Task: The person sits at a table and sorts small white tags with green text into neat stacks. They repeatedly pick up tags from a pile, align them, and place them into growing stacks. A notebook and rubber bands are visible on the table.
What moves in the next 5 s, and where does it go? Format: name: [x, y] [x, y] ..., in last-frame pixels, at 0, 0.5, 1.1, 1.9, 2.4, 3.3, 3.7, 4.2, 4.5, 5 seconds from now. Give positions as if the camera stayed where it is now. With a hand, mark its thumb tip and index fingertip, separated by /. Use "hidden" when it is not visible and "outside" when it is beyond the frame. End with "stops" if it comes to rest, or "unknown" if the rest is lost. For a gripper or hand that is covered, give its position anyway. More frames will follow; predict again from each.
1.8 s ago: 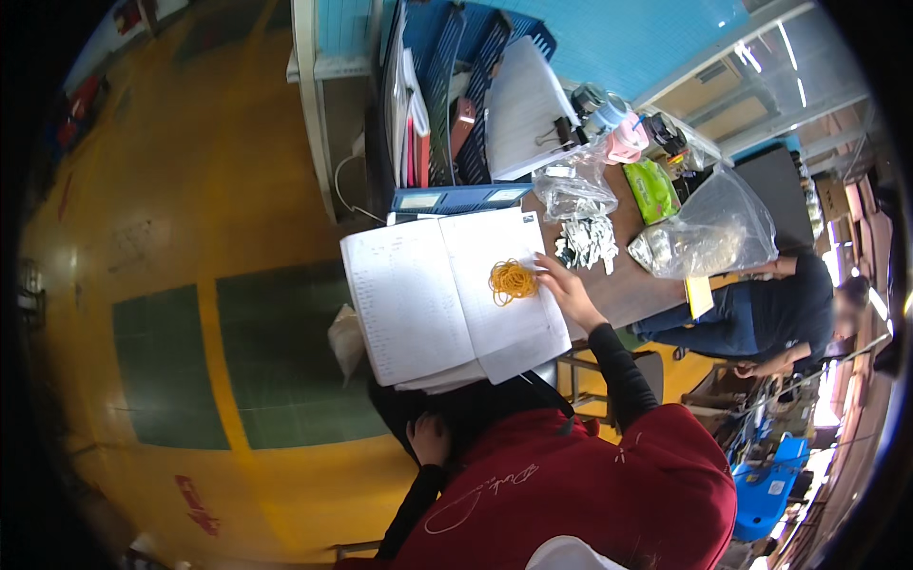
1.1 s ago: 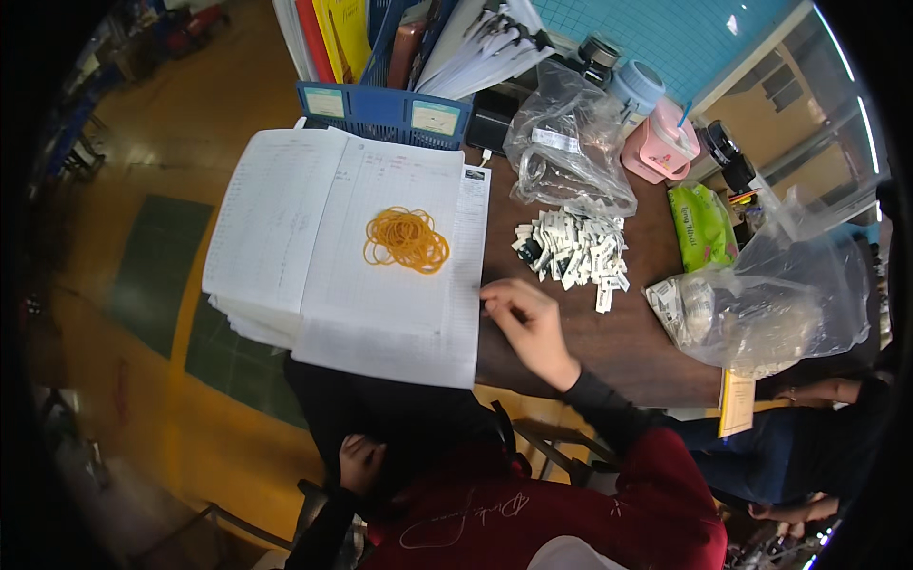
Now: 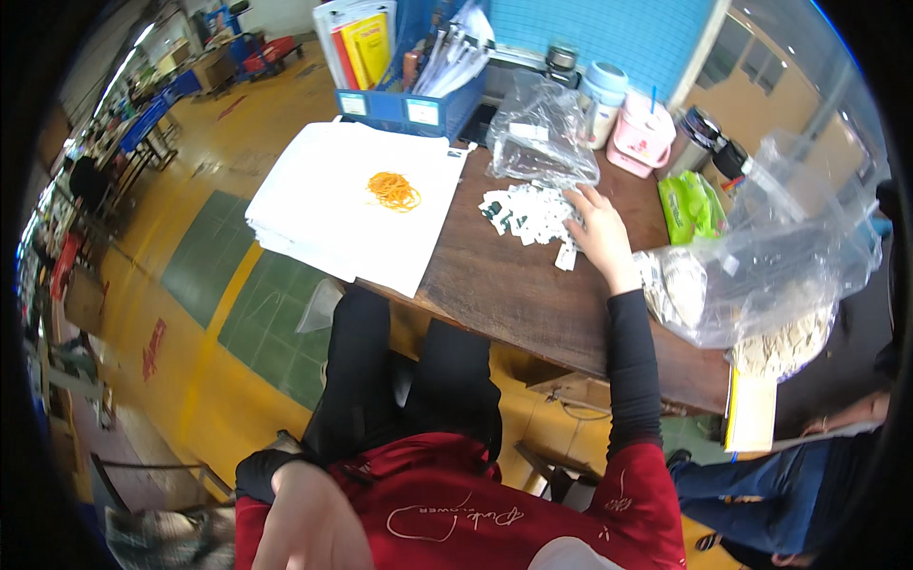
stack of small white tags: hidden hidden hidden hidden hidden [508, 206] [510, 213] [512, 211] [514, 209] [514, 245]
left hand: outside [450, 358]/[472, 355] [475, 374]/[493, 369] [502, 283]/[522, 275] [507, 277]/[512, 285] [505, 211]/[520, 216] [507, 211]/[521, 216] [509, 210]/[528, 218] [509, 210]/[528, 207] [500, 253]/[509, 236]
right hand: [571, 224]/[570, 194] [559, 231]/[555, 198] [559, 223]/[556, 191] [571, 232]/[573, 202] [585, 234]/[589, 218] [510, 234]/[513, 215] [532, 219]/[535, 208] [516, 225]/[530, 194] [516, 225]/[523, 210] [516, 262]/[521, 235]

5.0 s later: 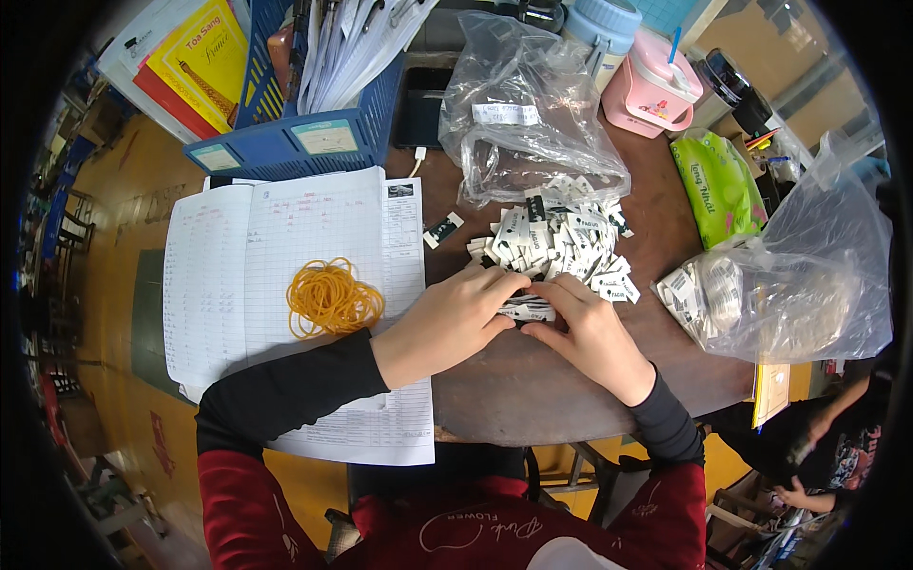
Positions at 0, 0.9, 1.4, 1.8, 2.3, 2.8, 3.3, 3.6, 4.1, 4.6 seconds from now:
stack of small white tags: [526, 306] [523, 305] [516, 299] [504, 292] [511, 292] [518, 301] [524, 307] [524, 305] [530, 297] [518, 300]
left hand: [511, 322]/[517, 294] [509, 319]/[515, 293] [507, 315]/[504, 288] [503, 309]/[497, 284] [497, 306]/[498, 280] [503, 311]/[505, 290] [502, 308]/[503, 297] [502, 306]/[506, 295] [504, 301]/[505, 288] [508, 299]/[512, 282]
right hand: [535, 329]/[533, 291] [535, 319]/[533, 292] [540, 312]/[524, 277] [524, 328]/[514, 276] [508, 346]/[503, 285] [535, 313]/[534, 287] [549, 315]/[549, 303] [551, 314]/[549, 301] [567, 302]/[565, 290] [535, 316]/[533, 303]

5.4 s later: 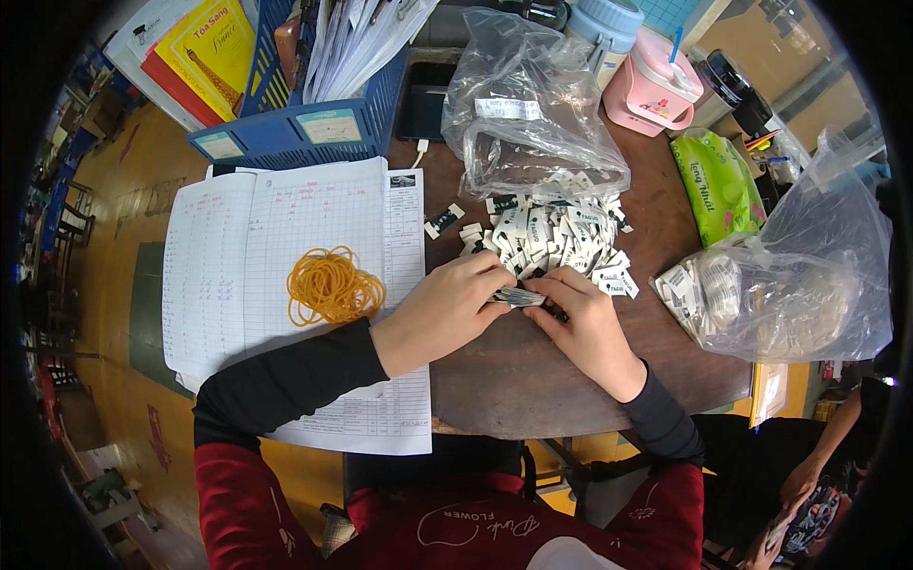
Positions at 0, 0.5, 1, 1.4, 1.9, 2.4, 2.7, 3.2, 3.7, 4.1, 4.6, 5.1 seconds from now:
stack of small white tags: [519, 296] [531, 292] [538, 294] [541, 289] [543, 293] [520, 319] [521, 299] [518, 296] [521, 295] [518, 298] [516, 291] [520, 291]
left hand: [506, 305]/[512, 280] [502, 291]/[502, 285] [512, 293]/[510, 288] [514, 288]/[518, 282] [510, 289]/[512, 284] [506, 283]/[515, 275] [508, 296]/[516, 286] [506, 308]/[510, 288] [509, 313]/[509, 291] [509, 310]/[509, 288] stops
right hand: [532, 312]/[531, 285] [545, 301]/[544, 288] [558, 308]/[560, 298] [559, 301]/[561, 293] [568, 304]/[569, 294] [546, 329]/[548, 314] [538, 316]/[542, 298] [531, 323]/[527, 273] [524, 329]/[539, 251] [522, 331]/[541, 250] [532, 320]/[539, 257] [537, 315]/[538, 260]

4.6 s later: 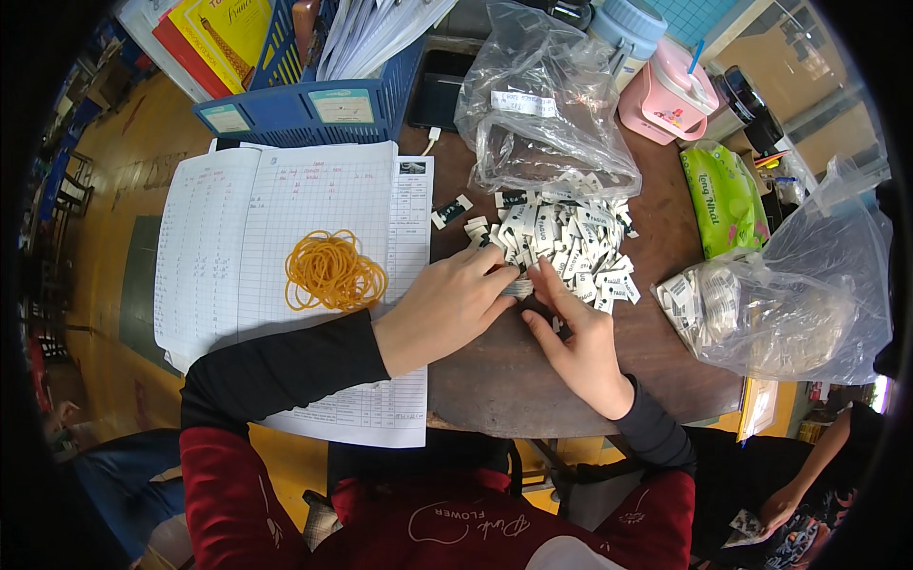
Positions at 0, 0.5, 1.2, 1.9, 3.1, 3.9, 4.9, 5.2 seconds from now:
stack of small white tags: [519, 288] [523, 288] [537, 332] [535, 316] [530, 308] [538, 315] [532, 307] [538, 295]
single white tag with green text: hidden hidden hidden hidden hidden hidden [558, 297] [608, 258]
left hand: [508, 298]/[513, 273] [510, 301]/[515, 278] [542, 305]/[555, 318] [541, 308]/[552, 318] [543, 328]/[539, 312] [539, 291]/[555, 328] [537, 292]/[564, 323] [538, 278]/[565, 315]
right hand: [533, 318]/[545, 256] [538, 314]/[543, 259] [558, 308]/[560, 283] [521, 353]/[530, 258] [550, 306]/[550, 296] [561, 302]/[564, 298] [578, 291]/[578, 289] [623, 266]/[621, 261]

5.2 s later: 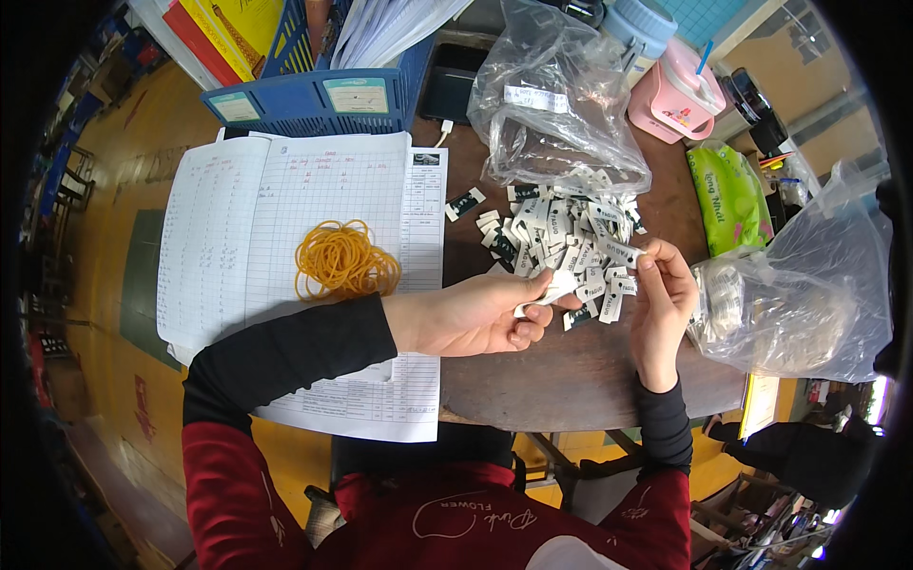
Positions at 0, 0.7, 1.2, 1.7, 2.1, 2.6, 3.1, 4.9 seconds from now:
stack of small white tags: [551, 288] [549, 296] [534, 302] [543, 306] [542, 299] [547, 299] [551, 346] [547, 354]
left hand: [550, 271]/[576, 309] [556, 306]/[554, 331] [552, 294]/[566, 310] [554, 293]/[570, 309] [556, 313]/[560, 320] [546, 320]/[552, 314] [531, 348]/[543, 325] [533, 343]/[542, 337]
right hand: [633, 261]/[631, 255] [559, 305]/[559, 276] [530, 336]/[543, 258] [525, 333]/[542, 256] [526, 333]/[534, 265] [535, 326]/[543, 269] [547, 355]/[556, 335] [557, 371]/[572, 344]

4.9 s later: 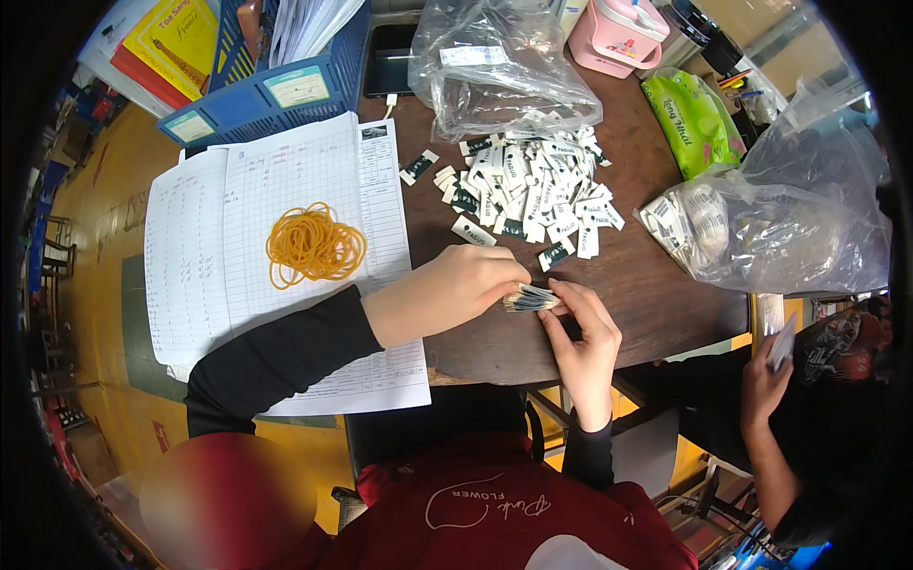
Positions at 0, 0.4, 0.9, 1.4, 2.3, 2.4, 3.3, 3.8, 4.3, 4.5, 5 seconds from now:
left hand: [513, 288]/[522, 281] [516, 286]/[522, 277] [516, 288]/[525, 278] [519, 309]/[529, 284] [513, 299]/[521, 282] stops
right hand: [546, 314]/[554, 283] [547, 310]/[554, 279] [549, 306]/[554, 279] [548, 303]/[555, 283] [576, 305]/[578, 302] [596, 294]/[598, 294] [524, 319]/[550, 266] [510, 331]/[541, 274] [537, 306]/[548, 267] [542, 305]/[558, 268] [552, 308]/[557, 297]

